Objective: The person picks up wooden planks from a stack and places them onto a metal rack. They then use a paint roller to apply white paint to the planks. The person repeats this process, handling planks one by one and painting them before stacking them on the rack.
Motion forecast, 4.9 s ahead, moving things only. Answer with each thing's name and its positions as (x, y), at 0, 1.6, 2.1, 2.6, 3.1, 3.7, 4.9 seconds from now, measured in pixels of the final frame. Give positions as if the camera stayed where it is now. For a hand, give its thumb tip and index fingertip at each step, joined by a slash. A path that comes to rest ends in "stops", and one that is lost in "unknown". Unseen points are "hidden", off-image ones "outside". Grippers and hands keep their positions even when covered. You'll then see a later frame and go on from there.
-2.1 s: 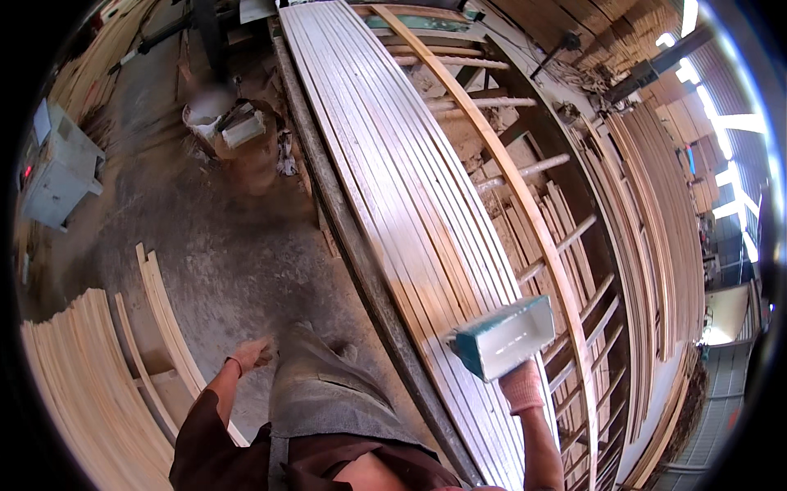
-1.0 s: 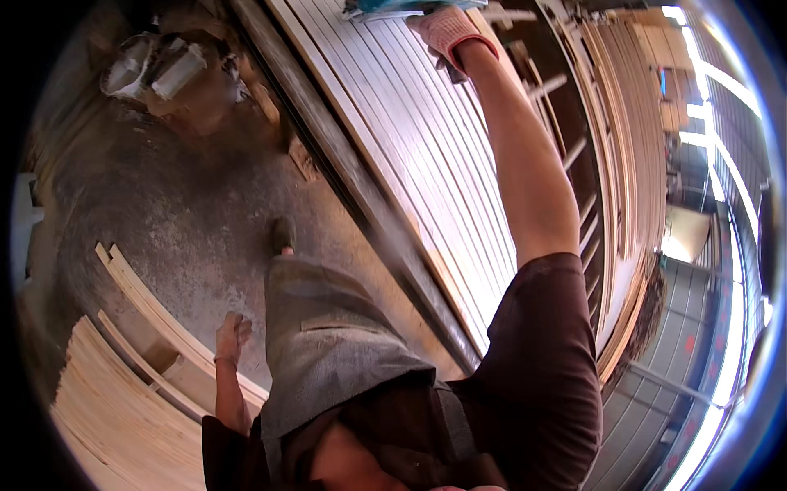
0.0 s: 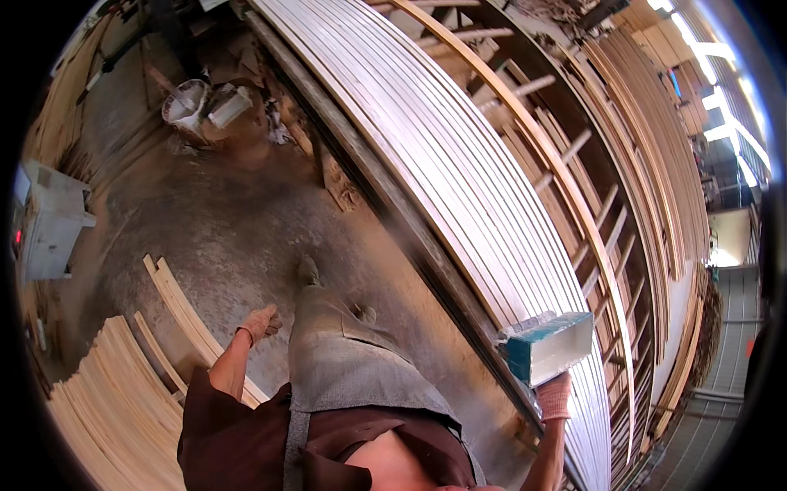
teal glue roller with hopper: (547, 347) (228, 79) (241, 111) (240, 113) (219, 85) stops
long bare wooden plank: (559, 172) (559, 172) (559, 172) (559, 172) (559, 172) (559, 172) (474, 69)
left hand: (275, 307)/(273, 320) (187, 256)/(205, 268) (157, 249)/(172, 268) (155, 225)/(160, 233) (156, 202)/(157, 212) (219, 151)/(217, 155) (213, 164)/(215, 163)
right hand: (536, 370)/(541, 369) (236, 98)/(243, 98) (262, 135)/(266, 135) (261, 137)/(263, 139) (233, 110)/(243, 110) (322, 209)/(327, 220) (462, 57)/(469, 56)

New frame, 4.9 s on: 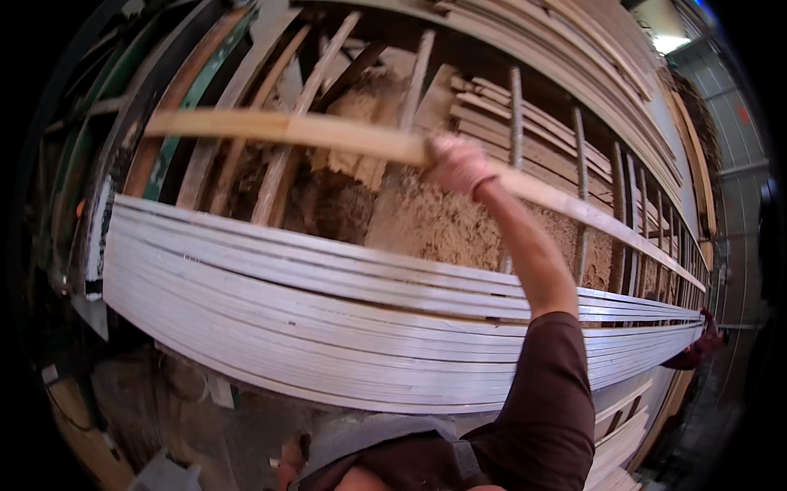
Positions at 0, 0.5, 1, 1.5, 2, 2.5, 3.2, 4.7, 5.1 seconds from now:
long bare wooden plank: (449, 155) (467, 113) stops
bunch of white-edged wooden planks: (412, 280) (412, 280) (404, 278) (440, 178) (447, 238) (443, 232) (458, 156) (456, 161) (446, 165)
left hand: (306, 441)/(302, 435) (290, 406)/(304, 414) (304, 417)/(316, 426) (295, 402)/(307, 413) (288, 401)/(297, 405) (290, 395)/(304, 403) (289, 397)/(300, 406) (296, 398)/(304, 402) (293, 393)/(302, 396)
right hand: (436, 165)/(439, 150) (435, 216)/(445, 225) (430, 260)/(427, 265) (488, 196)/(491, 204) (479, 284)/(486, 260) (447, 284)/(459, 288) (479, 184)/(464, 186) (469, 197)/(459, 198) (457, 264)/(473, 251)

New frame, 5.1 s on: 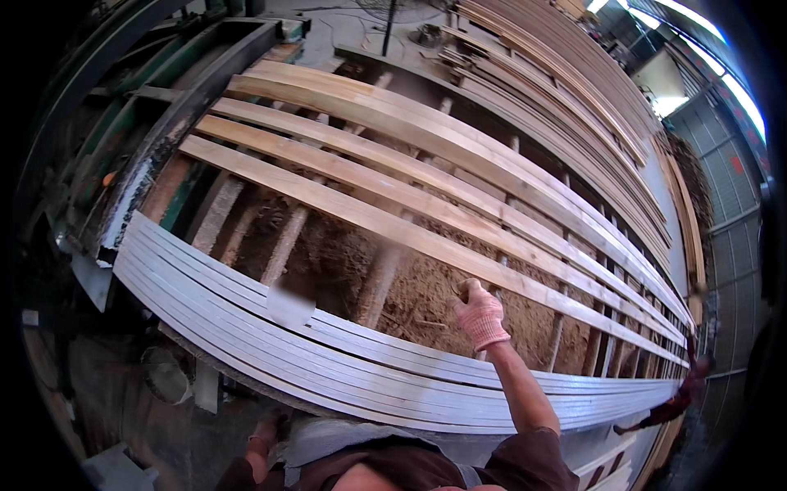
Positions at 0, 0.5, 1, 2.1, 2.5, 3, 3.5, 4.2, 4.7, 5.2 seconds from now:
bunch of white-edged wooden planks: (449, 215) (427, 216) (467, 224) (443, 138) (475, 155) stops
bunch of white-edged wooden planks: (400, 366) (400, 366) (400, 366) (400, 366) (400, 366) (347, 338) (442, 232) (470, 239) (469, 217) (458, 225)
left hand: (277, 411)/(285, 416) (274, 416)/(285, 422) (274, 400)/(280, 407) (269, 424)/(279, 430) (274, 416)/(287, 423) (281, 429)/(293, 437) (274, 415)/(284, 420) (272, 413)/(277, 414) (259, 418)/(267, 420) (286, 418)/(279, 399)
right hand: (451, 299)/(465, 289) (454, 271)/(466, 271) (453, 266)/(466, 268) (464, 195)/(474, 193) (423, 326)/(430, 338) (423, 332)/(423, 349) (476, 289)/(461, 291) (474, 261)/(450, 250) (473, 233)/(464, 218) (475, 239)/(469, 235)

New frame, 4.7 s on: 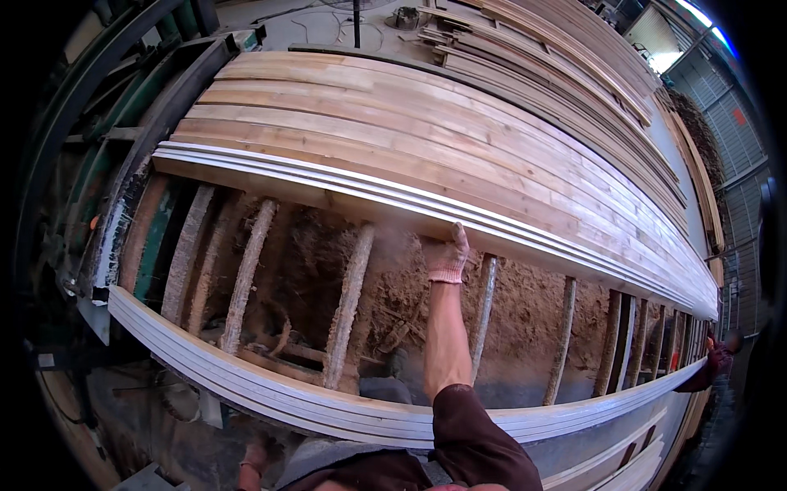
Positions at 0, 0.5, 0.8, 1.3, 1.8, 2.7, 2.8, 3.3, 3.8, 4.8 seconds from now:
bunch of white-edged wooden planks: (437, 209) (426, 219) (424, 234) (422, 255) (420, 248) (378, 218) stops
bunch of white-edged wooden planks: (393, 425) (393, 425) (393, 425) (393, 425) (393, 425) (344, 388) (344, 349) (332, 315) (345, 315) (409, 326)
left hand: (264, 431)/(273, 432) (291, 429)/(283, 411) (288, 425)/(281, 410) (278, 408)/(286, 405) (274, 422)/(285, 424) (290, 403)/(305, 407) (302, 365)/(315, 367) (287, 358)/(301, 351) (285, 333)/(305, 335) (282, 338)/(297, 341)
right hand: (455, 224)/(444, 207) (457, 231)/(451, 226) (450, 251)/(444, 245) (444, 280)/(439, 283) (453, 285)/(450, 289) (400, 377)/(403, 378) (421, 321)/(427, 326) (451, 376)/(425, 368) (467, 352)/(444, 351) (413, 394)/(408, 389)

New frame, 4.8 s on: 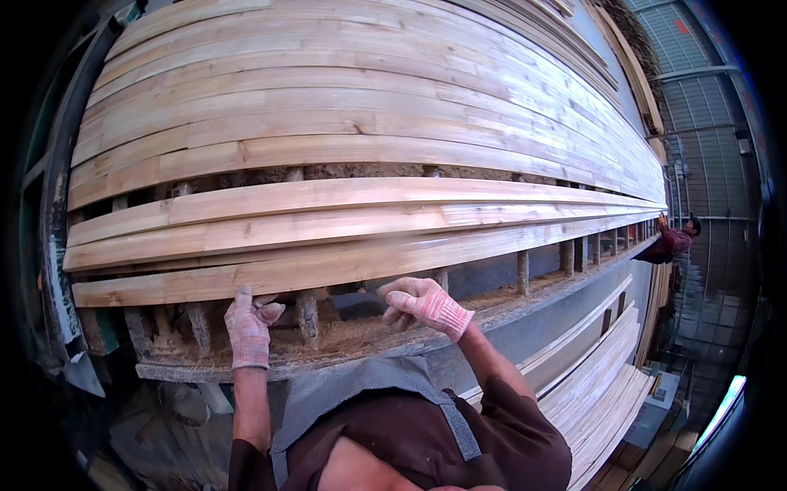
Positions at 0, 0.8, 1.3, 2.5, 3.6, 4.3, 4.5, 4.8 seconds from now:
bunch of white-edged wooden planks: (363, 227) (420, 227) (378, 241) (257, 255) (222, 238) (282, 233) (276, 234) (260, 242)
long wooden plank with dark knot: hidden hidden hidden hidden (250, 182) (314, 181) (307, 180) (302, 177)
left hand: (242, 286)/(257, 283) (237, 292)/(251, 294) (225, 270)/(240, 261) (240, 305)/(254, 293) (79, 180)/(62, 184) (78, 179)/(69, 198) (76, 182)/(73, 201) (79, 180)/(69, 204)
right hand: (391, 294)/(383, 292) (372, 247)/(375, 235) (369, 260)/(373, 248) (335, 252)/(337, 244) (313, 330)/(313, 322) (300, 306)/(304, 299) (316, 290)/(318, 283) (307, 290)/(309, 283)

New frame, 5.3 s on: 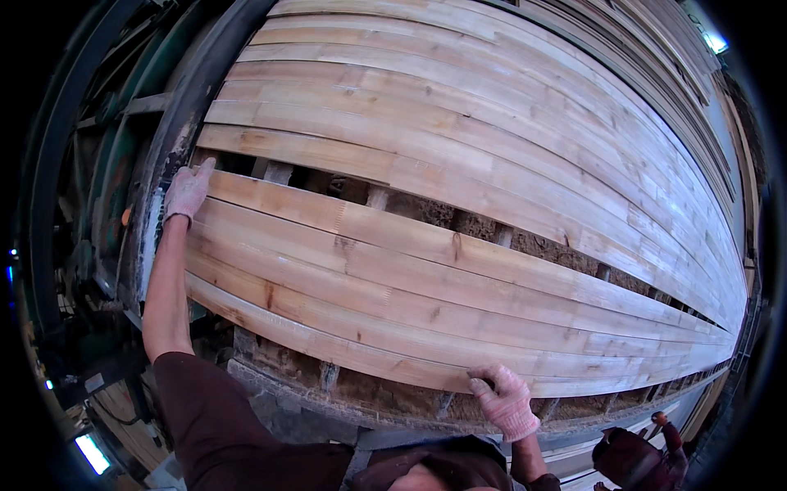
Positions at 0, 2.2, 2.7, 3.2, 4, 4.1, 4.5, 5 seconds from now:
bunch of white-edged wooden planks: (424, 313) (430, 305) (580, 328) stops
long wooden plank with dark knot: (473, 255) (471, 226) (633, 282) (670, 268) (592, 367) (587, 376) (565, 408) (530, 421)
left hand: (208, 163)/(192, 179) (357, 272)/(316, 224) (224, 190)/(256, 180) (228, 156)/(243, 152) (211, 254)/(213, 235) (216, 264)/(216, 245) (249, 359)/(242, 335) (402, 455)/(406, 447)
right hand: (474, 380)/(477, 374) (641, 252)/(640, 257) (656, 287)/(652, 291) (704, 294)/(694, 299) (630, 383)/(623, 383) (626, 391)/(617, 392) (604, 403)/(598, 406) (601, 419)/(606, 411)

